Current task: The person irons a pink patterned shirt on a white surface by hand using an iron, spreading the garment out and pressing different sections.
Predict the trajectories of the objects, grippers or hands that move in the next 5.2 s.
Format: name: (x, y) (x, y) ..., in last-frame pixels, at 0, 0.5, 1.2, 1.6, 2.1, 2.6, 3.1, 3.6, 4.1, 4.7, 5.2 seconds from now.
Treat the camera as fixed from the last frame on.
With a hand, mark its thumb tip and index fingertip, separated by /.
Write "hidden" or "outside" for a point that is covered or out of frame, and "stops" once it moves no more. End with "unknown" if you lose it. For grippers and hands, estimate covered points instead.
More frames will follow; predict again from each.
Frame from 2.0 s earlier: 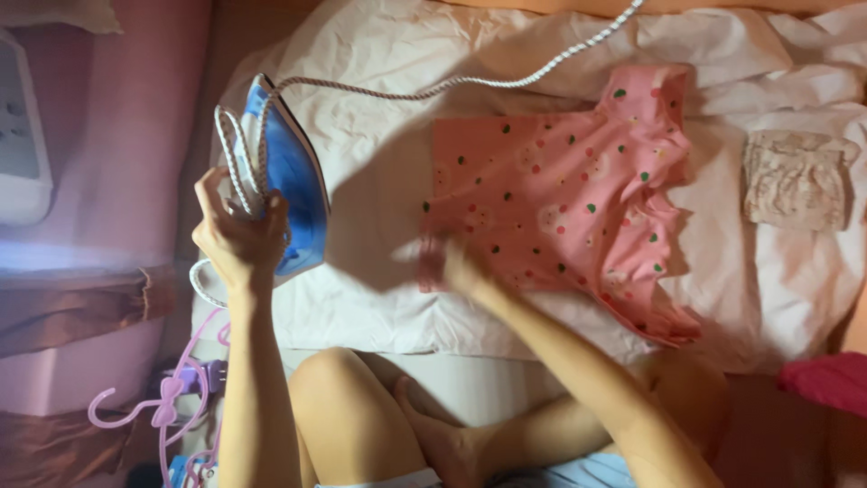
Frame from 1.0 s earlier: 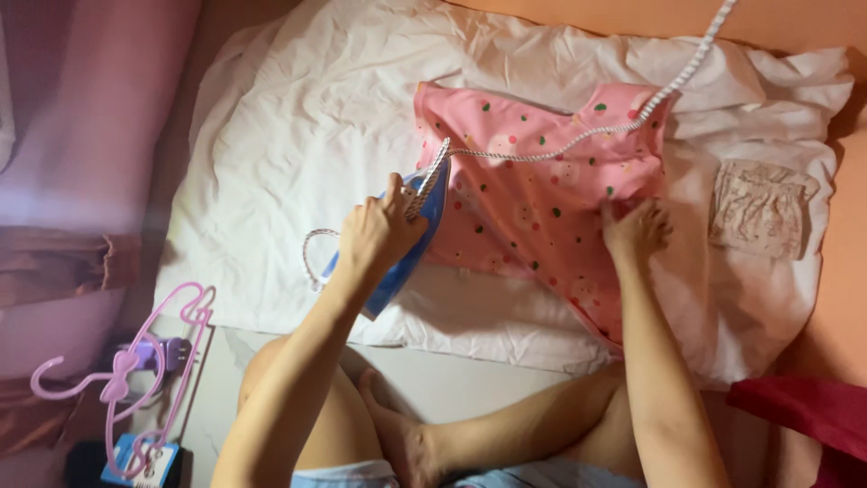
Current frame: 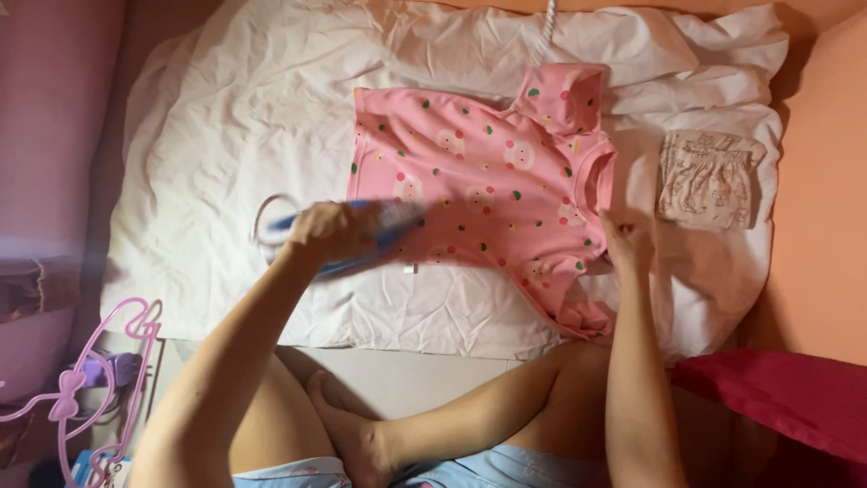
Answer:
blue and white corded iron: (345, 233) (412, 228) (554, 235) (440, 233) (413, 238) (542, 244) (436, 238) (270, 210) (159, 190) (159, 253) (159, 253)
pink patterned shirt: (490, 187) (494, 175) (486, 186) (491, 184) (495, 187) (487, 178) (501, 179) (498, 183) (498, 183) (509, 172) (496, 184)
left hand: (372, 232)/(373, 204) (433, 244)/(447, 205) (618, 257)/(624, 243) (473, 252)/(485, 211) (440, 255)/(447, 220) (599, 268)/(605, 246) (472, 244)/(477, 197) (277, 197)/(242, 177) (172, 207)/(105, 207) (236, 255)/(126, 286) (312, 298)/(249, 292)
right hand: (607, 211)/(616, 216) (610, 255)/(608, 263) (578, 295)/(579, 296) (586, 295)/(590, 298) (589, 296)/(588, 296) (583, 292)/(591, 294) (597, 291)/(616, 293) (504, 233)/(512, 206) (457, 222)/(475, 185) (604, 251)/(641, 241) (610, 200)/(593, 201)

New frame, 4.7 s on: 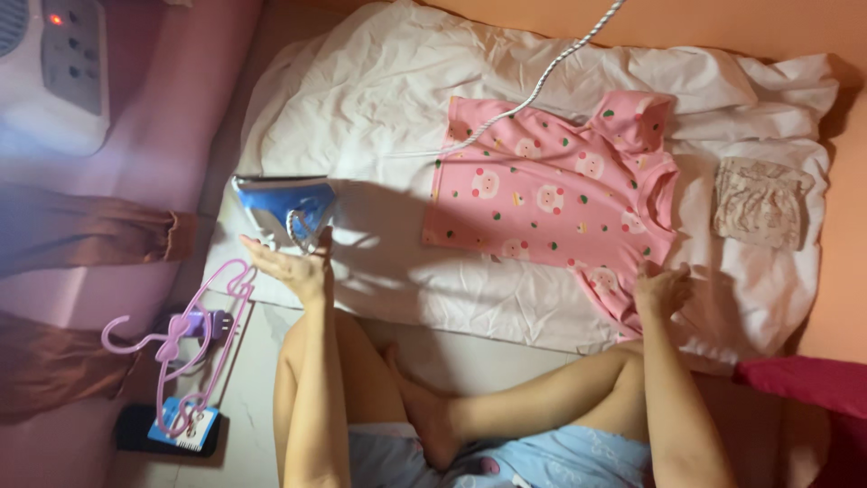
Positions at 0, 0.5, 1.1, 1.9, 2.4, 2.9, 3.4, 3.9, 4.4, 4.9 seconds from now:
blue and white corded iron: (284, 210) (284, 210) (284, 210) (284, 210) (284, 210) (284, 210) (287, 205) (485, 238) (569, 256) (570, 266)
pink patterned shirt: (558, 190) (567, 184) (708, 103) (636, 196) (640, 193) (642, 188) (649, 188) (660, 193) (649, 187) (645, 187)
left hand: (329, 227)/(240, 239) (402, 265)/(353, 252) (489, 163)/(495, 167) (441, 206)/(439, 212) (437, 271)/(434, 266) (388, 228)/(370, 202) (284, 237)/(238, 231) (478, 229)/(473, 230) (590, 220)/(575, 195) (588, 231)/(575, 211)
right hand: (644, 264)/(677, 258) (669, 202)/(654, 202) outside (602, 278)/(608, 277) (597, 278)/(601, 283) (594, 280)/(603, 280) (604, 275)/(604, 278) (611, 284)/(611, 285) (615, 289)/(616, 293) (607, 288)/(605, 291)

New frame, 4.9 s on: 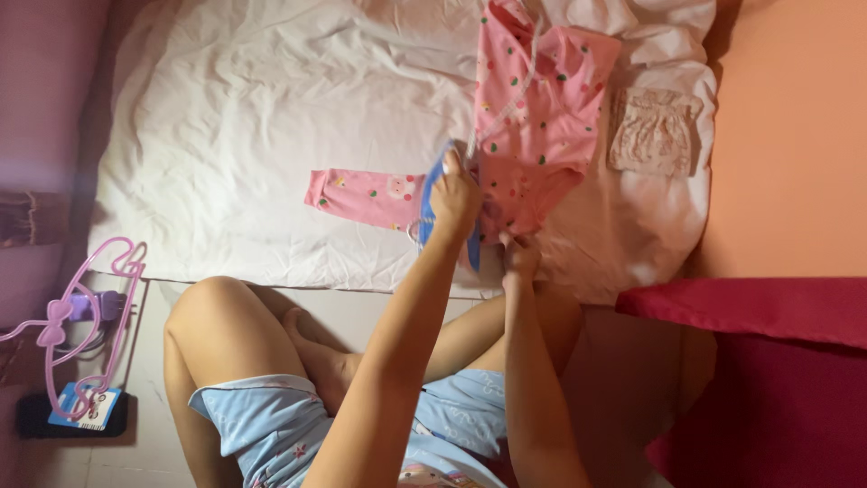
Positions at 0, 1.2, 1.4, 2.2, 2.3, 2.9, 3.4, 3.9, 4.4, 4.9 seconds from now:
blue and white corded iron: (451, 210) (379, 221) (366, 210) (343, 182) (349, 177) (278, 168) (92, 105) (83, 163) (80, 175) (80, 175)
pink patterned shirt: (535, 125) (511, 110) (511, 110) (511, 110) (511, 110) (511, 110) (511, 110) (511, 110) (511, 110) (520, 136)
left hand: (464, 172)/(452, 153) (404, 203)/(411, 172) (392, 185)/(393, 159) (380, 188)/(389, 159) (383, 188)/(400, 164) (312, 195)/(330, 166) (122, 121)/(70, 115) (145, 186)/(82, 188) (183, 208)/(67, 219) (261, 243)/(194, 217)
right hand: (505, 231)/(506, 234) (451, 193)/(464, 168) (460, 193)/(475, 168) (476, 194)/(489, 172) (477, 196)/(489, 174) (478, 193)/(490, 173) (385, 191)/(394, 159) (363, 183)/(379, 150) (438, 204)/(467, 190) (501, 197)/(504, 190)

